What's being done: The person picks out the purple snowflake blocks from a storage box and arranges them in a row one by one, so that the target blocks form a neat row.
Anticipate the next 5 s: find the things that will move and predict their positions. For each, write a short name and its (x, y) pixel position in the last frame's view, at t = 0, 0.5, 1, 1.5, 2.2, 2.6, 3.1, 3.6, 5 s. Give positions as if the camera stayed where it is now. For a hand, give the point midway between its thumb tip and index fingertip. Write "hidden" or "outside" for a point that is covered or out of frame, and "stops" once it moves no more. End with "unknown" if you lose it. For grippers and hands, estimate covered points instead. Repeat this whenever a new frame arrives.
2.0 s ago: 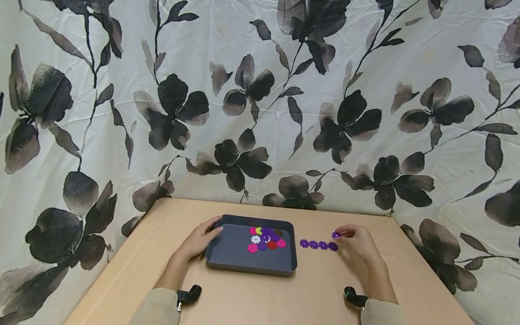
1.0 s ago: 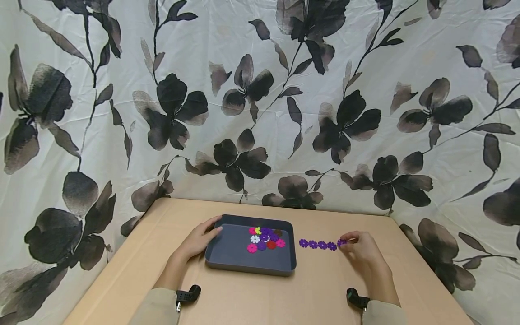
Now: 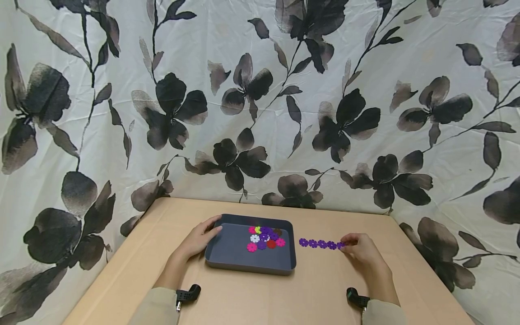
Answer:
right hand: (341, 248) (341, 236) (328, 224) (306, 227) (285, 230) (277, 231) (272, 236) stops

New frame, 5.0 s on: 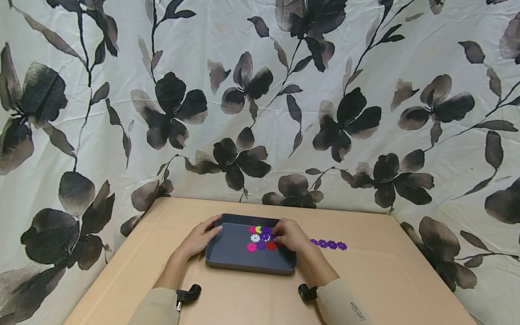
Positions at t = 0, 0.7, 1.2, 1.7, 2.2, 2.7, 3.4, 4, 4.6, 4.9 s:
purple snowflake block: (275, 237) (275, 235) (285, 228) (301, 222) (317, 221) (328, 224) (343, 233) (348, 238) (351, 244) (351, 245)
right hand: (271, 239) (271, 236) (283, 229) (300, 224) (317, 222) (328, 225) (344, 232) (349, 241) (352, 245) (352, 247)

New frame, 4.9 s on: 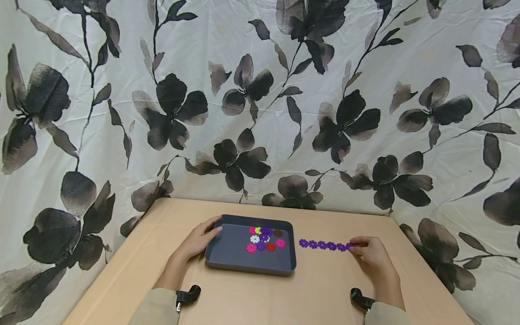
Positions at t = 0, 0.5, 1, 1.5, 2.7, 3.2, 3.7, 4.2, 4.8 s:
right hand: (351, 248) (352, 247) (342, 231) (321, 225) (282, 230) (268, 236) (259, 240) (258, 245) (258, 248)

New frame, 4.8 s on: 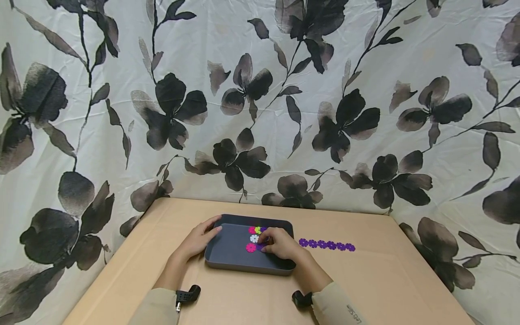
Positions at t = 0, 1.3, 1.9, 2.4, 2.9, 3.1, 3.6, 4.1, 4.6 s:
purple snowflake block: (261, 246) (262, 248) (265, 237) (293, 220) (321, 218) (329, 219) (344, 227) (353, 235) (360, 244)
right hand: (258, 248) (259, 252) (263, 238) (291, 221) (322, 218) (330, 220) (344, 227) (353, 236) (360, 246)

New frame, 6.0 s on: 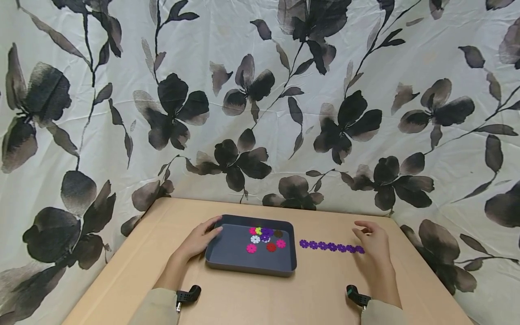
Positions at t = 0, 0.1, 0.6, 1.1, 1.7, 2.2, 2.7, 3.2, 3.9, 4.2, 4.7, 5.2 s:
purple snowflake block: (266, 232) (266, 232) (266, 232) (266, 232) (266, 232) (266, 231) (266, 232) (266, 232) (268, 232) (269, 231) (284, 223) (300, 221)
right hand: (355, 227) (350, 224) (313, 219) (284, 223) (267, 225) (262, 229) (262, 233) (263, 236) (265, 235) (269, 230) (282, 225) (298, 222)

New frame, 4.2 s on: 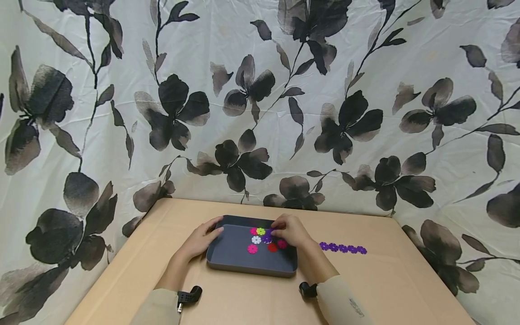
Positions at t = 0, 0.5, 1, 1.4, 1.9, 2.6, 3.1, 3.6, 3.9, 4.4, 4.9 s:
purple snowflake block: (271, 231) (285, 224) (301, 222) (315, 220) (331, 223) (352, 228) (363, 236) (368, 244) (369, 246) stops
right hand: (270, 231) (283, 225) (299, 222) (315, 220) (331, 223) (353, 228) (363, 237) (370, 244) (371, 246) (372, 248) (373, 241)

